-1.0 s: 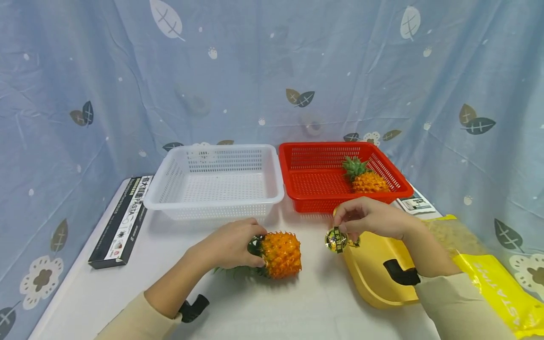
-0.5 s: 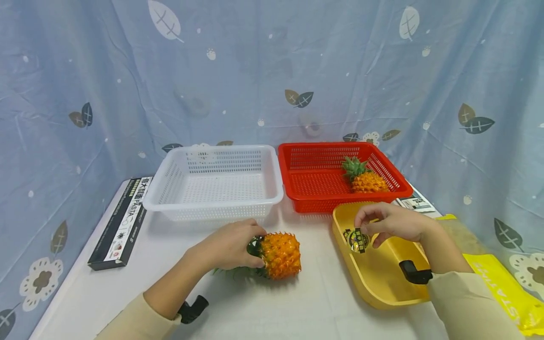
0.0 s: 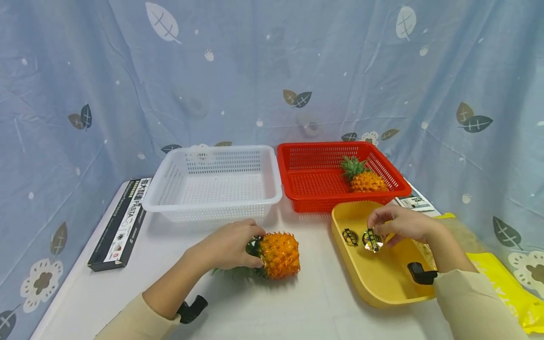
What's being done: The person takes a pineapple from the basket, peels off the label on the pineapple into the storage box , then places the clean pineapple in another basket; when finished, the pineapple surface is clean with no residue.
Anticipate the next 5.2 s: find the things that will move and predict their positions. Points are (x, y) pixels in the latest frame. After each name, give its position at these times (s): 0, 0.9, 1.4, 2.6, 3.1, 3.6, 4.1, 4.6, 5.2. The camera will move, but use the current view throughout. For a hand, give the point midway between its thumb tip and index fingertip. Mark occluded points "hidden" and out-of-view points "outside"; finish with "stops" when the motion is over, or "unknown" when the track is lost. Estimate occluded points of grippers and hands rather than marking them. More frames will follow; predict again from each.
left hand: (265, 252) (265, 253) (266, 252) (265, 252) (263, 251) (263, 251) (260, 251) (250, 246) (230, 224)

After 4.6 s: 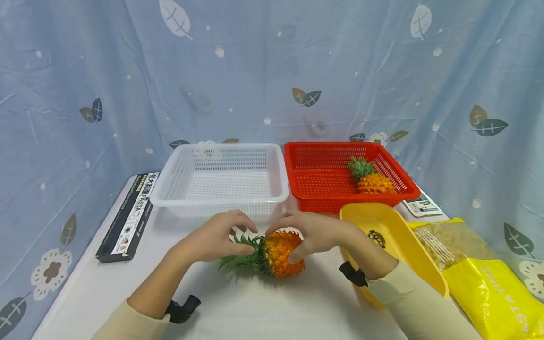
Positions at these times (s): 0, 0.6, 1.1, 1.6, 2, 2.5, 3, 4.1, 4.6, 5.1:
large orange pineapple: (273, 255) (272, 256) (271, 257) (273, 259) (277, 255) (286, 235) (305, 197) (334, 165) (330, 164) (323, 165)
left hand: (256, 244) (236, 222) (206, 207) (183, 197) (165, 192) (151, 192) (147, 195) (154, 197) stops
right hand: (280, 249) (273, 259) (276, 260) (279, 264) (283, 260) (293, 237) (311, 199) (330, 157) (328, 157) (321, 157)

